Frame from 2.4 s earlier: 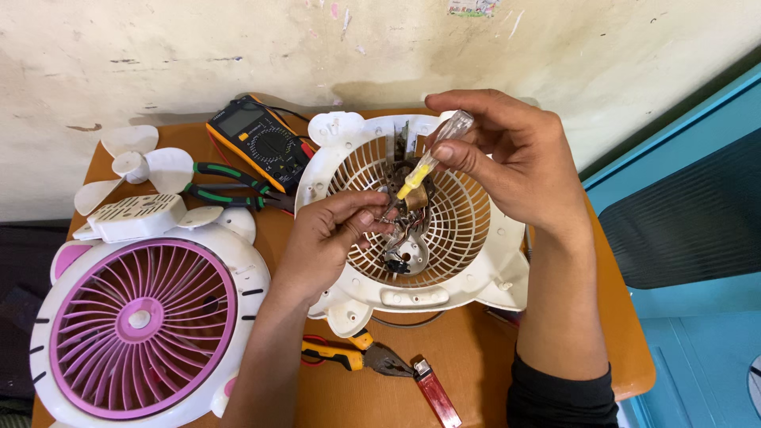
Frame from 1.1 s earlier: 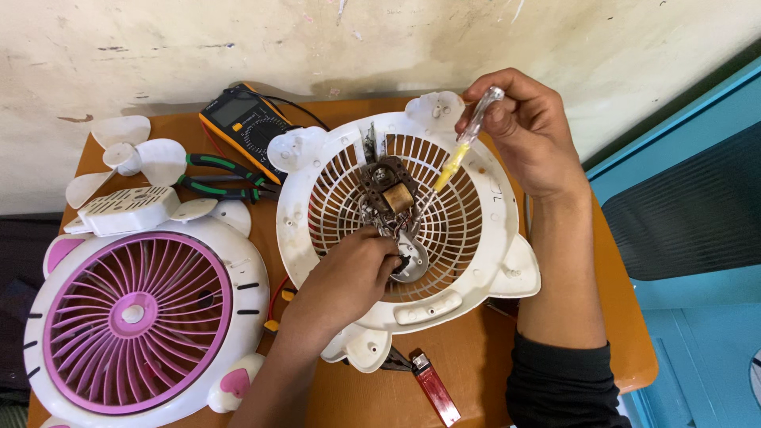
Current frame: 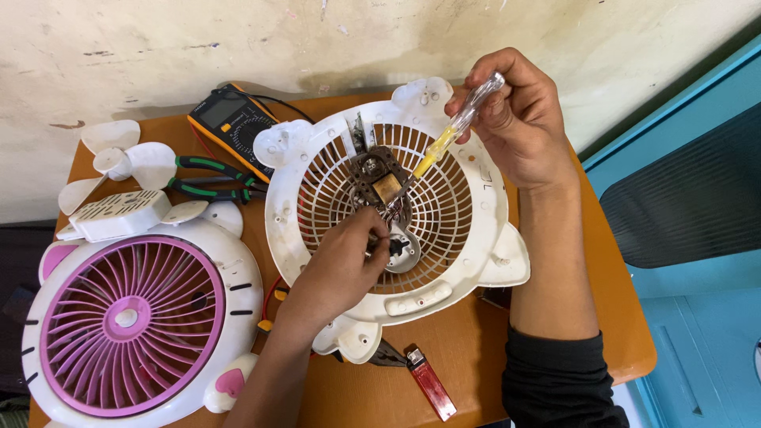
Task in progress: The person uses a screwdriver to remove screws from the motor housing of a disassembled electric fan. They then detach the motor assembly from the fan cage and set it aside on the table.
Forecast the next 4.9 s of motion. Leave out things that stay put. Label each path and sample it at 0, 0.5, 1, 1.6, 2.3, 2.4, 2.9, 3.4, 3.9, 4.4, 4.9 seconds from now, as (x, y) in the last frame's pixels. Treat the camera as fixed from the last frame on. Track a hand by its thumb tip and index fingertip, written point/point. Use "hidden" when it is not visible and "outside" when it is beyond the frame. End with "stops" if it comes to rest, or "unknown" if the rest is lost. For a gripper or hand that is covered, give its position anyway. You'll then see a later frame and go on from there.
clear and yellow screwdriver: (452, 132) (451, 135) (453, 132) (457, 132) (455, 133) (454, 134) (451, 147) (437, 190) (431, 192) stops
left hand: (388, 247)/(381, 236) (388, 266)/(392, 261) (385, 270)/(391, 256) (393, 257)/(391, 248) (389, 267)/(400, 252) (388, 265)/(402, 252) (388, 266)/(400, 253) (386, 269)/(401, 257) (385, 264)/(398, 259) (387, 265)/(397, 255) (396, 260)/(397, 240)
right hand: (491, 104)/(476, 93) (487, 105)/(473, 94) (492, 104)/(477, 93) (496, 105)/(481, 92) (492, 108)/(478, 93) (492, 109)/(478, 94) (474, 128)/(465, 109) (445, 198)/(426, 172) (440, 203)/(421, 178) stops

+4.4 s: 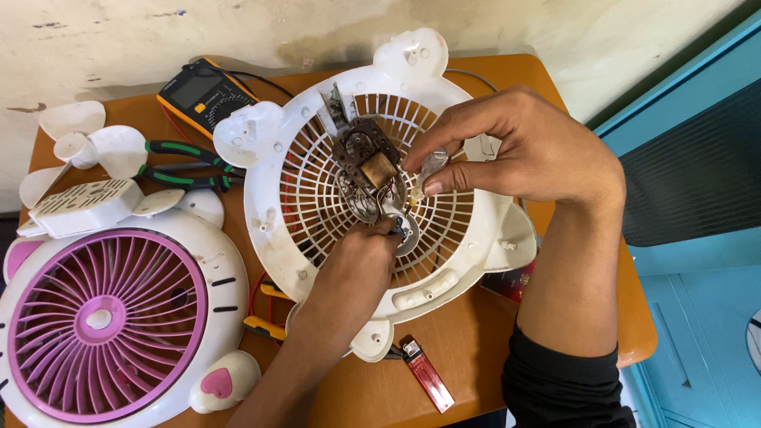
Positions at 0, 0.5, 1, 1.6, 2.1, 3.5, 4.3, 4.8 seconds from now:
clear and yellow screwdriver: (424, 178) (425, 178) (428, 179) (427, 179) (423, 183) (416, 190) stops
left hand: (380, 253)/(390, 242) (389, 247)/(390, 226) (385, 247)/(390, 224) (391, 246)/(395, 230) (393, 248)/(393, 229) (397, 243)/(394, 227) (393, 240)/(391, 228) (399, 241)/(393, 233)
right hand: (432, 194)/(410, 165) (432, 192)/(411, 163) (434, 193)/(412, 164) (435, 193)/(413, 164) (432, 201)/(408, 172) (426, 206)/(400, 177) (420, 188)/(400, 153) (426, 167)/(402, 151)

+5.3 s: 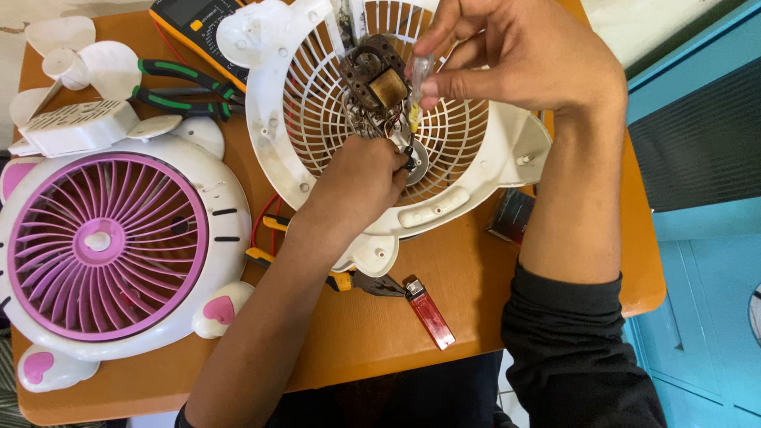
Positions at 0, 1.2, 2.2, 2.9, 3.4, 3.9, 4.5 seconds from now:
clear and yellow screwdriver: (417, 95) (433, 101) (449, 91) (451, 90) (447, 91) (443, 88) (437, 81)
left hand: (403, 175)/(398, 170) (398, 169)/(393, 171) (408, 167)/(389, 144) (398, 153)/(396, 134) (397, 154)/(397, 138) (396, 154)/(394, 139) (399, 142)/(398, 133)
right hand: (432, 83)/(421, 52) (440, 95)/(436, 67) (476, 74)/(482, 40) (481, 69)/(490, 35) (473, 73)/(481, 36) (468, 73)/(478, 40) (447, 87)/(446, 50)

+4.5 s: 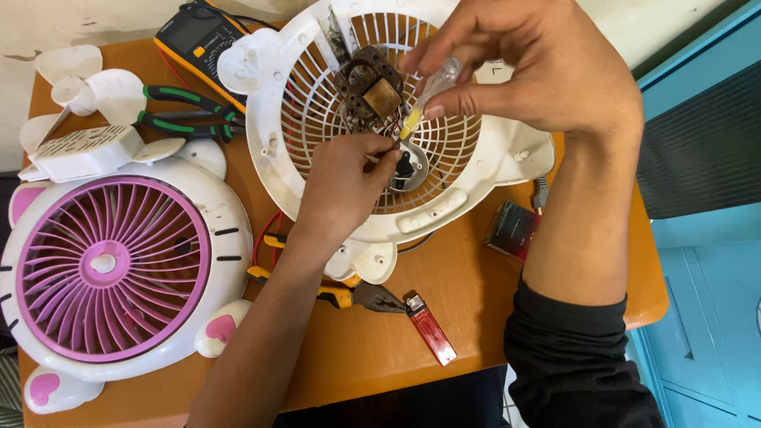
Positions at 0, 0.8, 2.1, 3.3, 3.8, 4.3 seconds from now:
clear and yellow screwdriver: (426, 99) (426, 100) (439, 54) (432, 52) (428, 60) (424, 66)
left hand: (395, 156)/(394, 148) (394, 158)/(399, 144) (350, 110)/(363, 102) (361, 112)/(369, 106) (373, 129)/(382, 120) (371, 128)/(384, 123)
right hand: (436, 104)/(432, 69) (431, 104)/(409, 54) (481, 44)/(493, 15) (465, 44)/(464, 4) (450, 50)/(446, 2) (442, 57)/(444, 3)

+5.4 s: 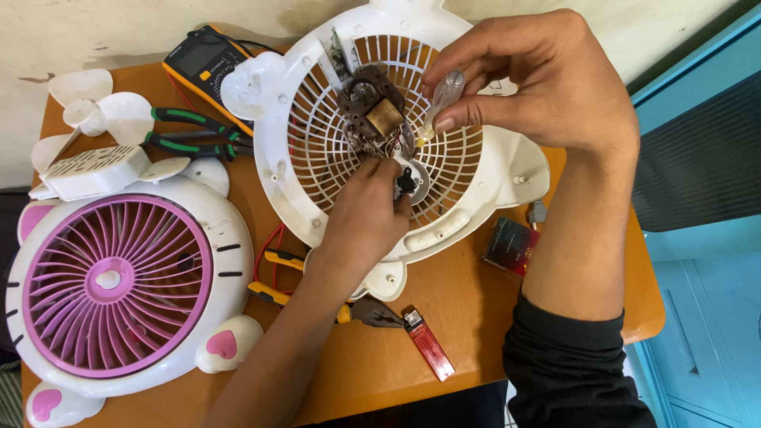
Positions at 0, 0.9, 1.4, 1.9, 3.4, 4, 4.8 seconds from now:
clear and yellow screwdriver: (435, 112) (448, 114) (440, 119) (442, 121) (455, 165) (457, 163) (463, 160)
white plastic fan cage: (385, 132) (390, 138) (396, 144) (394, 140) (383, 151) (375, 148) (381, 147)
metal fan motor assembly: (380, 124) (390, 127) (396, 132) (393, 127) (390, 136) (382, 138) (385, 143)
left hand: (404, 200)/(396, 175) (402, 204)/(400, 179) (404, 212)/(409, 182) (419, 203)/(408, 180) (420, 195)/(409, 161) (420, 188)/(399, 164) (420, 194)/(409, 169)
right hand: (442, 113)/(435, 79) (462, 113)/(453, 74) (458, 123)/(445, 83) (455, 130)/(441, 94) (470, 170)/(472, 149) (470, 170)/(474, 149) (479, 167)/(483, 146)

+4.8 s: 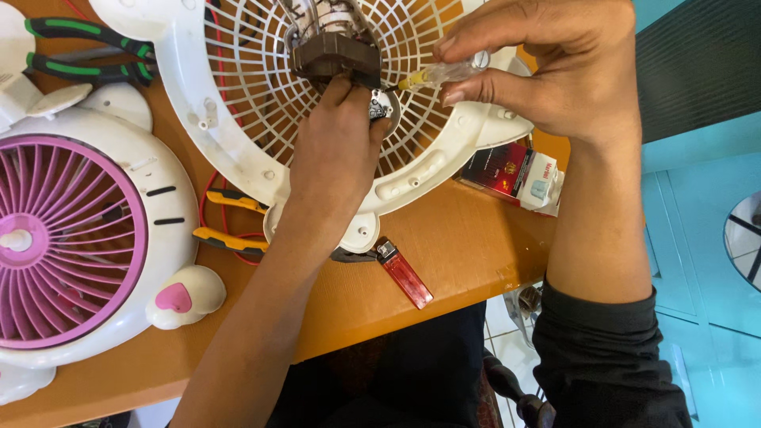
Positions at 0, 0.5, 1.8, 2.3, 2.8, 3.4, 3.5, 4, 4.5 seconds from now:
clear and yellow screwdriver: (435, 74) (437, 72) (420, 67) (417, 66) (410, 73) (394, 71) (394, 68) (395, 52) (391, 55)
white plastic fan cage: (333, 63) (330, 59) (322, 58) (318, 55) (322, 53) (327, 51) (328, 50) stops
left hand: (385, 125)/(370, 92) (389, 119)/(369, 102) (384, 117)/(364, 107) (382, 116)/(361, 97) (384, 118)/(362, 109) (386, 117)/(366, 108) (387, 118)/(369, 106) (384, 114)/(366, 97) (387, 112)/(368, 108)
right hand: (456, 82)/(461, 51) (454, 81)/(463, 49) (436, 70)/(439, 42) (432, 75)/(436, 41) (418, 87)/(419, 56) (399, 75)/(383, 45) (395, 82)/(384, 40) (390, 60)/(413, 33) (405, 44)/(404, 39)

